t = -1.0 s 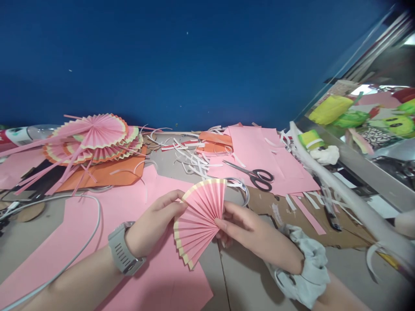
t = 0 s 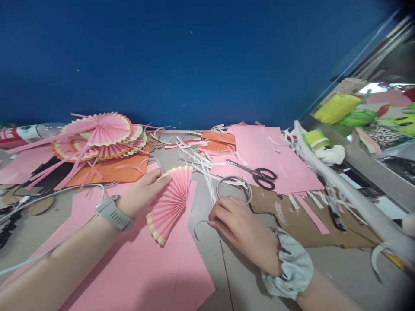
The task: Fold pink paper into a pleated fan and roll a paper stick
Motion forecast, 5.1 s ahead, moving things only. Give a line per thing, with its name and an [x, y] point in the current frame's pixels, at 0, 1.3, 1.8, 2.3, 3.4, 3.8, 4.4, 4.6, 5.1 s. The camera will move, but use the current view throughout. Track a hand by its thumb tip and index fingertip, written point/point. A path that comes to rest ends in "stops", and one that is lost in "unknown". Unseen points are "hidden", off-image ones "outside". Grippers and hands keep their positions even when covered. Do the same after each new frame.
small pink pleated fan with yellow edge: [171, 204] [178, 215] stops
large pink paper sheet: [150, 257] [150, 257] [150, 257] [150, 257] [105, 271] [122, 260] [141, 254] [140, 254] [161, 251]
left hand: [175, 176]/[167, 184] [140, 158]/[142, 153] [139, 160]/[141, 156] [135, 158]/[138, 155] [17, 93]/[61, 104] [135, 153]/[145, 152] [148, 196]/[148, 174] [139, 187]/[144, 169] [153, 196]/[159, 186]
right hand: [213, 221]/[214, 225] [240, 199]/[235, 187] unknown

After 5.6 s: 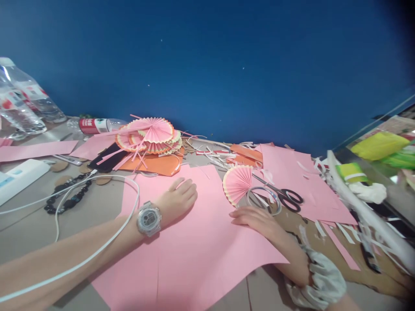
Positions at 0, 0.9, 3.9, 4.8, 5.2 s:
large pink paper sheet: [207, 233] [226, 192] [232, 215] [240, 235] [234, 233]
left hand: [190, 196]/[196, 197] [167, 178]/[197, 189] [200, 173]/[200, 172] [201, 195]/[202, 194] [199, 194]/[197, 189]
right hand: [245, 223]/[234, 226] [267, 206]/[257, 199] [281, 212]/[270, 204] [281, 211]/[274, 208] [288, 211]/[280, 215]

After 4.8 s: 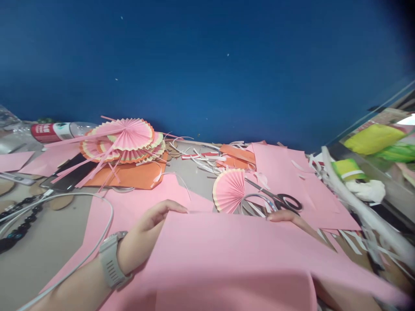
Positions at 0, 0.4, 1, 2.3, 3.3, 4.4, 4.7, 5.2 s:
large pink paper sheet: [233, 263] [226, 264] [255, 305] [234, 285] [255, 286] [268, 294] [274, 295] [274, 301]
left hand: [181, 218]/[184, 215] [180, 215]/[178, 207] [207, 252]/[195, 205] [206, 233]/[198, 249] [211, 230]/[202, 251] [207, 230]/[198, 249] stops
right hand: [279, 229]/[271, 222] [289, 232]/[279, 233] [245, 257]/[238, 240] [203, 221]/[202, 229] [220, 202]/[221, 208] [226, 211]/[227, 212] [237, 221]/[225, 203] [268, 238]/[251, 210]

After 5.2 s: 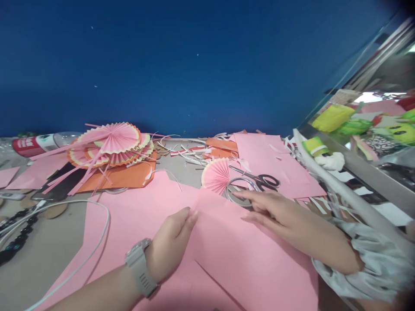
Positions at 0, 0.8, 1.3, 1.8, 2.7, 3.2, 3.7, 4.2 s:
large pink paper sheet: [253, 257] [235, 239] [225, 246] [220, 278] [221, 276] [227, 267] [229, 257] [226, 258]
left hand: [196, 213]/[188, 229] [185, 202]/[184, 218] [190, 211]/[186, 195] [206, 231]/[211, 237] [209, 234]/[210, 239] [201, 224]/[204, 233] [199, 222]/[202, 233] [199, 219]/[200, 231]
right hand: [246, 210]/[232, 191] [292, 190]/[282, 189] [241, 203]/[236, 204] [229, 227]/[223, 235] [229, 225]/[223, 233] [241, 210]/[237, 219] [250, 202]/[248, 206] [267, 189]/[262, 193]

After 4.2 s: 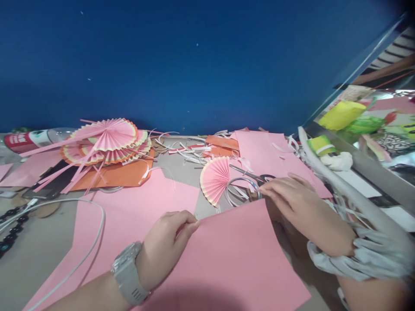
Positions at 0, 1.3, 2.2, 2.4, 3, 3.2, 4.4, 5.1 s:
large pink paper sheet: [224, 263] [253, 254] [252, 250] [254, 247] [255, 245] [252, 245] [240, 248] [227, 254]
left hand: [195, 221]/[197, 234] [189, 216]/[193, 206] [197, 226]/[200, 233] [197, 223]/[200, 232] [197, 221]/[196, 232] [193, 213]/[193, 223] [178, 204]/[175, 219] [184, 209]/[184, 194]
right hand: [269, 190]/[263, 194] [257, 205]/[245, 211] [258, 199]/[250, 202] [273, 191]/[262, 193] [313, 173]/[302, 172] unknown

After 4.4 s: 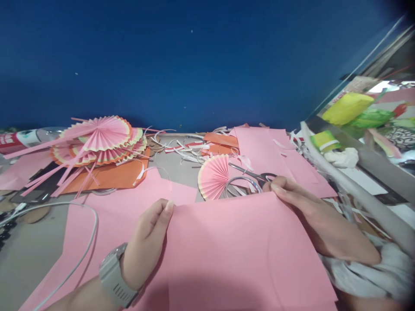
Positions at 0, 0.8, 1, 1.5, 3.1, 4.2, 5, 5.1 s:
large pink paper sheet: [240, 255] [225, 261] [220, 266] [202, 232] [219, 222] [230, 233] [241, 270] [224, 272]
left hand: [174, 207]/[171, 223] [180, 212]/[180, 196] [199, 232]/[195, 226] [162, 198]/[168, 201] [169, 199]/[155, 177] [183, 214]/[177, 196] [165, 211]/[162, 221] [180, 211]/[176, 222]
right hand: [274, 186]/[280, 195] [258, 195]/[258, 200] [255, 203]/[255, 209] [256, 230]/[245, 182] [261, 192]/[264, 163] [265, 202]/[258, 180] [288, 201]/[283, 193] [260, 209]/[252, 192]

